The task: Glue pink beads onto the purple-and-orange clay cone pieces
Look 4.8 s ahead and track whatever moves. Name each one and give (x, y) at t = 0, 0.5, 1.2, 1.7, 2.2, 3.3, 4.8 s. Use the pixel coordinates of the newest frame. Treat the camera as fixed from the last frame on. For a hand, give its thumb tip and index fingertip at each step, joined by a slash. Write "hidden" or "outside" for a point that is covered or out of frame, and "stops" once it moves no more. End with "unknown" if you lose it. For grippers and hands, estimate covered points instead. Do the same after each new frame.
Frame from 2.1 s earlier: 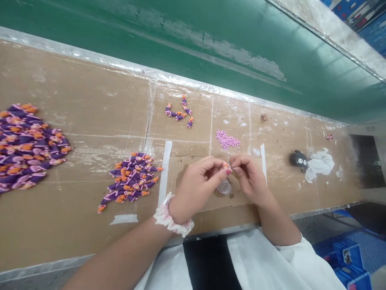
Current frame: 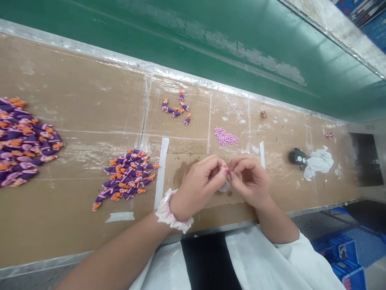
purple-and-orange clay cone: (226, 170) (226, 170) (211, 152) (212, 155) (231, 177) (232, 185) (235, 193)
thin glue applicator pick: hidden hidden (227, 177) (225, 176) (235, 178) (235, 188) hidden
left hand: (225, 170)/(226, 178) (225, 171)/(224, 182) (216, 151)/(216, 160) (223, 155)/(216, 162) (236, 174)/(229, 180) (242, 184)/(228, 189) (245, 189)/(232, 195)
right hand: (230, 174)/(235, 176) (231, 175)/(236, 179) (234, 186)/(228, 193) (233, 185)/(232, 193) (237, 183)/(250, 197) (236, 191)/(252, 202) (240, 199)/(253, 219)

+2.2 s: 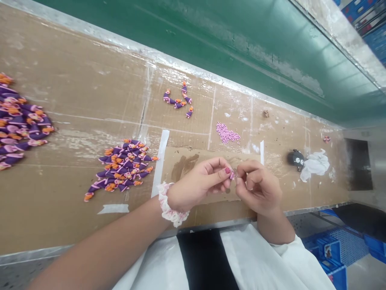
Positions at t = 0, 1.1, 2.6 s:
purple-and-orange clay cone: (232, 174) (232, 182) (235, 190)
thin glue applicator pick: (236, 175) (236, 184) hidden
left hand: (239, 170)/(230, 177) (244, 180)/(229, 185) (248, 185)/(233, 192)
right hand: (237, 179)/(250, 194) (236, 187)/(252, 199) (240, 196)/(253, 216)

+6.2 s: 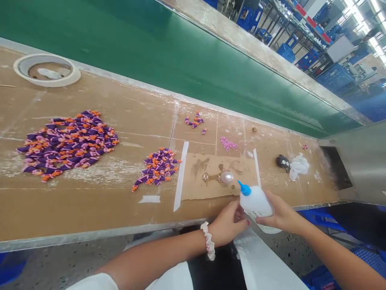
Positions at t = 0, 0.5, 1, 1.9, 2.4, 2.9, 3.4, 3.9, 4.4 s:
white glue bottle with blue nozzle: (258, 206) (258, 204) (259, 204) (272, 199) (161, 133) (28, 53) (41, 51) (61, 59) (61, 59)
thin glue applicator pick: hidden hidden hidden hidden hidden hidden hidden (248, 153) (236, 150)
left hand: (249, 225)/(249, 212) (247, 228)/(247, 218) (247, 227)/(248, 217) (267, 232)/(258, 183) unknown

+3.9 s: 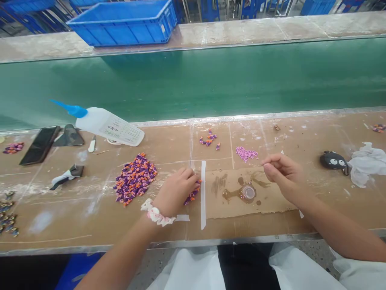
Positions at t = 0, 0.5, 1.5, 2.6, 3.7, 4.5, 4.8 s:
purple-and-orange clay cone: hidden (212, 174) (229, 172) (245, 185) (248, 186) (247, 189) (247, 190)
thin glue applicator pick: (259, 166) (254, 159) hidden hidden hidden hidden hidden
left hand: (197, 181)/(197, 184) (213, 176)/(208, 185) (234, 170)/(231, 180) (249, 186)/(246, 195) (251, 186)/(251, 193) (247, 189)/(250, 197) (247, 188)/(251, 196)
right hand: (266, 165)/(262, 170) (259, 162)/(256, 162) (259, 159)/(258, 163) (252, 188)/(248, 189) (255, 186)/(262, 182) (254, 192)/(260, 195) (254, 192)/(259, 193)

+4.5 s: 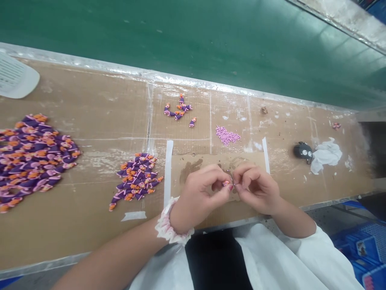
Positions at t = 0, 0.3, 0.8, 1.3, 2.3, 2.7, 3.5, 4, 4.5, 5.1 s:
purple-and-orange clay cone: (227, 184) (228, 185) (211, 162) (213, 162) (227, 180) (228, 180) (231, 184) (233, 186) (233, 188) (201, 148)
thin glue applicator pick: hidden hidden (229, 177) (231, 175) (237, 184) (235, 185) (239, 189) (242, 193) hidden hidden
left hand: (228, 184)/(230, 193) (228, 183)/(232, 193) (220, 160)/(216, 169) (225, 162)/(219, 169) (238, 181)/(228, 187) (238, 182)/(228, 186) (243, 184)/(232, 191) (243, 188)/(236, 192) (238, 189)/(234, 190) (211, 146)/(204, 150)
right hand: (236, 188)/(245, 194) (235, 188)/(244, 191) (238, 185)/(236, 193) (238, 185)/(239, 192) (239, 186)/(248, 200) (239, 188)/(246, 201) (243, 191)/(248, 204) (245, 198)/(251, 213) (240, 195)/(241, 196) (243, 196)/(243, 191)

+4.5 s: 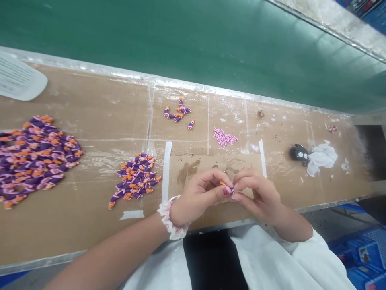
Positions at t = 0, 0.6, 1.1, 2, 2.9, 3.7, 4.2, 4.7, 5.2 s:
purple-and-orange clay cone: (227, 188) (198, 149) hidden hidden hidden hidden hidden hidden hidden
purple-and-orange clay cone: hidden hidden hidden hidden (203, 168) (189, 156) (216, 177) (217, 179) (217, 185)
left hand: (233, 189)/(229, 191) (208, 148)/(201, 151) (195, 133)/(188, 105) unknown
right hand: (234, 195)/(235, 195) (237, 196)/(237, 191) (235, 185)/(237, 184) (233, 181)/(233, 184) (230, 153)/(224, 151) (228, 145)/(226, 150) (227, 176)/(228, 181) (227, 184)/(224, 188) (223, 191)/(221, 192)

